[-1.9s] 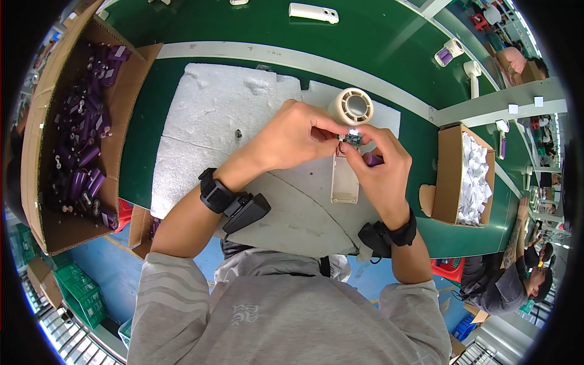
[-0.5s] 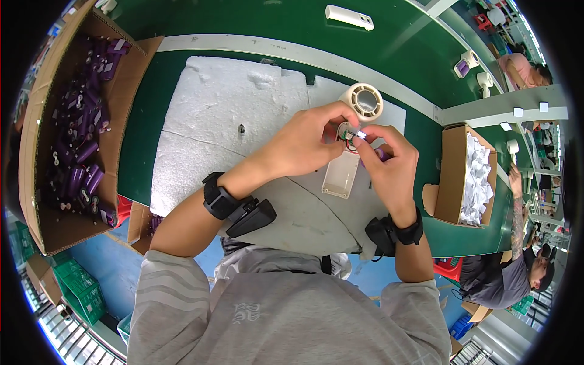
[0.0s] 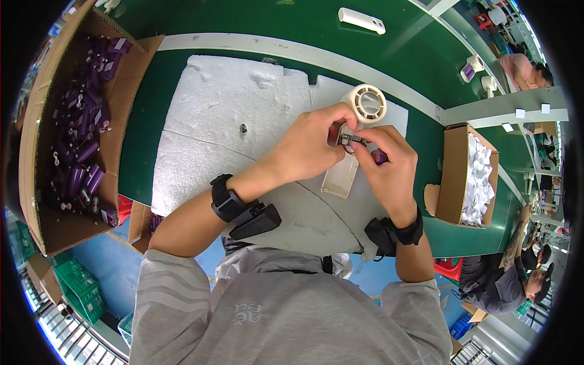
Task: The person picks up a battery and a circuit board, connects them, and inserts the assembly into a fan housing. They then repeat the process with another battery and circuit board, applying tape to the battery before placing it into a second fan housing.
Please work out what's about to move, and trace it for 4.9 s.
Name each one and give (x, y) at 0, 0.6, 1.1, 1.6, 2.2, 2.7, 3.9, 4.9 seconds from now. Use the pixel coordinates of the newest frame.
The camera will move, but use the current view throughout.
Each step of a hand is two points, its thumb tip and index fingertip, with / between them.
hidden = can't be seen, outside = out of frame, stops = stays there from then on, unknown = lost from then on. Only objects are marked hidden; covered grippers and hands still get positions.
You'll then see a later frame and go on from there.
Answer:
cream handheld fan housing: (352, 141) (352, 142) (353, 144) (339, 114) (341, 118) (342, 121) (341, 122) (347, 123)
small green circuit board: (352, 140) (348, 139) (353, 145) (339, 115) (341, 121) (344, 126) stops
purple battery pack: (380, 156) (378, 157) (378, 158) (366, 164) (373, 160) (343, 168) (342, 157) (346, 156)
left hand: (341, 149)/(350, 131) (341, 147)/(350, 130) (345, 143)/(360, 139) (325, 118)/(346, 107) (331, 133)/(348, 113) (338, 131)/(347, 118) (338, 127)/(349, 118) (336, 152)/(351, 120)
right hand: (357, 144)/(360, 132) (358, 143)/(360, 131) (356, 149)/(365, 150) (375, 199)/(351, 125) (380, 194)/(356, 126) (340, 200)/(341, 140) (340, 183)/(342, 150) (338, 179)/(348, 129)

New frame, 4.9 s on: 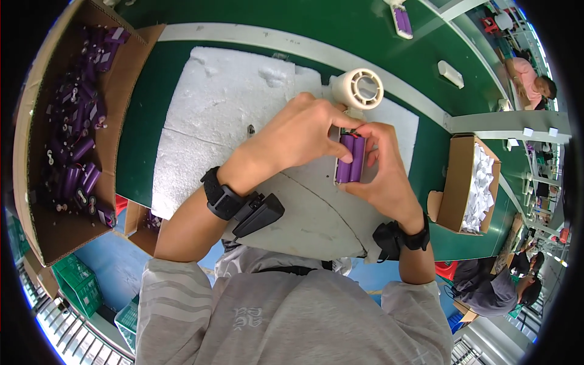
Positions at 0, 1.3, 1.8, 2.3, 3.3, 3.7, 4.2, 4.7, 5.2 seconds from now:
cream handheld fan housing: (353, 126) (396, 35) (414, 42) stops
purple battery pack: (350, 159) (392, 47) (410, 58) (427, 70) stops
cream handheld fan housing: hidden outside outside (344, 104) (378, 170) stops
small green circuit board: hidden hidden hidden hidden hidden (316, 148) (333, 156) (335, 158) (341, 151)
purple battery pack: hidden hidden hidden hidden (384, 194) (375, 168) (370, 170) stops
left hand: (344, 158)/(360, 126) (353, 122)/(361, 93) (339, 84)/(342, 65) (175, 53)/(168, 29) (382, 195)/(385, 179) (326, 172)/(330, 142) (337, 169)/(343, 157) (332, 160)/(347, 157) (343, 165)/(352, 159)
right hand: (344, 184)/(357, 135) (387, 47)/(394, 28) (352, 7)/outside (359, 137)/(375, 138) (379, 171)/(406, 159) (353, 164)/(370, 159) (347, 167)/(361, 156) stops

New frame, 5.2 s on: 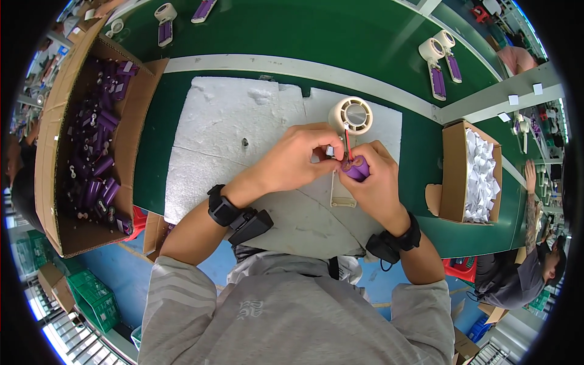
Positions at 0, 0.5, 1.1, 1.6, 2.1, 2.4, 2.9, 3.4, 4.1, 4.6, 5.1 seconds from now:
small green circuit board: (328, 152) (326, 154) (331, 148) (334, 147) (338, 147) (343, 144) (349, 146) (353, 149) (354, 150) (350, 152) (347, 156)
purple battery pack: (356, 168) (382, 170) (373, 171) (373, 172) (371, 173) (374, 161) (372, 163) (371, 166) (374, 165) (379, 168) (374, 169)
left hand: (333, 166)/(339, 158) (331, 167)/(335, 159) (337, 166)/(335, 156) (332, 165)/(345, 147) (333, 161)/(346, 140) (334, 157)/(352, 135) (331, 156)/(345, 137) (333, 158)/(345, 142) (333, 157)/(345, 146) (343, 167)/(347, 141) (342, 168)/(342, 144)
right hand: (340, 168)/(349, 158) (356, 159)/(363, 152) (347, 159)/(348, 154) (346, 163)/(346, 158) (346, 163)/(347, 161) (352, 158)/(352, 151) (347, 157)/(357, 137) (348, 158)/(355, 137) (348, 159)/(355, 138) (354, 160)/(357, 143) (352, 160)/(353, 147)

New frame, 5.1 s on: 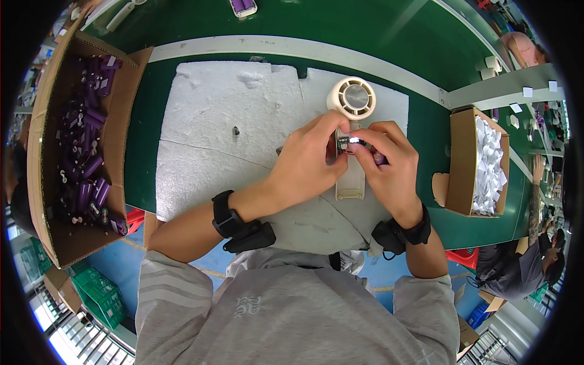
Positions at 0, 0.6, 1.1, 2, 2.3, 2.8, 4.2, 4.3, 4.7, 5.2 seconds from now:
cream handheld fan housing: (350, 138) (350, 138) (350, 138) (347, 135) (333, 116) stops
small green circuit board: (349, 142) (349, 142) (347, 139) (350, 140) (333, 119) stops
purple battery pack: (379, 158) (380, 158) (378, 161) (380, 165) (376, 146) (366, 140) (369, 141) (370, 141) (373, 136) (370, 154)
white tape backing paper: hidden hidden hidden hidden (379, 147) (375, 138) (383, 135) (384, 136) hidden hidden
left hand: (343, 156)/(344, 130) (343, 156)/(344, 132) (331, 149)/(344, 132) (327, 142)/(355, 131) (321, 128)/(342, 113) (322, 128)/(340, 112) (328, 128)/(349, 112) (329, 128)/(349, 112) (328, 128)/(347, 112) (323, 129)/(344, 113)
right hand: (355, 147)/(356, 133) (355, 144)/(356, 130) (356, 145)/(356, 132) (360, 171)/(359, 136) (373, 158)/(366, 125) (379, 144)/(380, 137) (386, 141)/(387, 135) (392, 140)/(394, 134) (498, 147)/(502, 139) (365, 164)/(360, 126)

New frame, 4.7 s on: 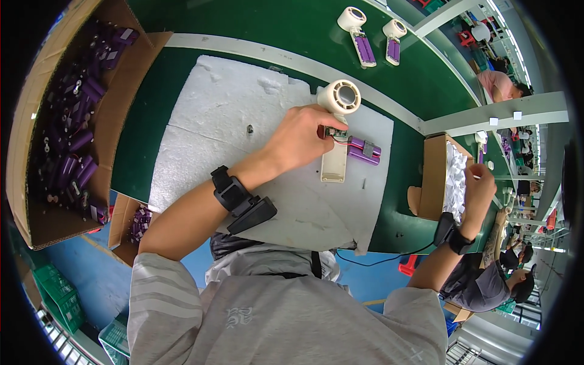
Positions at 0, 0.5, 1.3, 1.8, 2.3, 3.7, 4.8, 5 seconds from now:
cream handheld fan housing: (337, 130) (333, 132) (328, 134) (329, 133) (329, 133) (331, 132) (387, 56) (405, 59)
purple battery pack: (364, 151) (361, 165) (354, 180) (335, 174) (337, 167) (334, 157) (379, 66) (386, 68)
left hand: (327, 140)/(344, 128) (323, 140)/(343, 128) (327, 147)/(340, 129) (329, 143)/(340, 129) (332, 141)/(342, 128) (329, 160)/(343, 130) outside outside
right hand: (464, 165)/(468, 159) (354, 174)/(352, 141) (355, 213)/(340, 156) (330, 200)/(331, 153) (333, 194)/(335, 154) (329, 184)/(337, 138) (376, 78)/(386, 54) (346, 38)/(352, 13)

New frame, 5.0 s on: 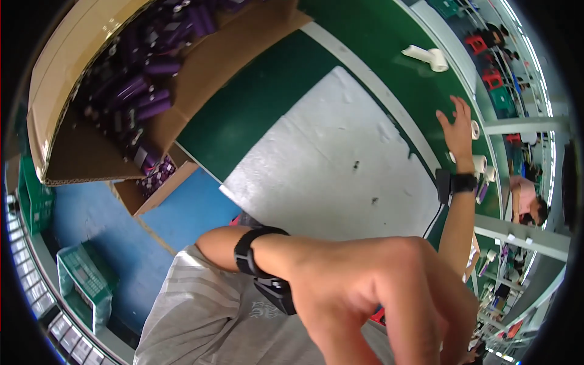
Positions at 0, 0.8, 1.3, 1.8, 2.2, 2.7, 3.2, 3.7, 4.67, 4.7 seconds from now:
purple battery pack: (458, 159) (474, 180) stops
cream handheld fan housing: (426, 57) (435, 157) (411, 216) (428, 218) stops
small green circuit board: hidden hidden (394, 198) (394, 198) (399, 197) (404, 196) (407, 200) (403, 205) (404, 199) (403, 199)
purple battery pack: hidden hidden hidden (409, 163) (424, 225) (412, 228) (416, 224) (410, 224) (418, 232) (422, 232)
left hand: outside (436, 254)/(439, 243) (215, 13)/(200, 3) (415, 162)/(420, 145) (402, 210)/(417, 191) (399, 209)/(407, 195) (396, 202)/(409, 199) (396, 194)/(407, 202) (397, 208)/(404, 206) (397, 209)/(404, 206)
right hand: (440, 114)/(455, 96) (420, 196)/(428, 192) (387, 229)/(388, 228) (403, 231)/(407, 222) (412, 219)/(420, 211) (401, 215)/(412, 217) (403, 211)/(412, 211) (399, 212)/(409, 210) (407, 220)/(414, 220) (411, 220)/(416, 219)

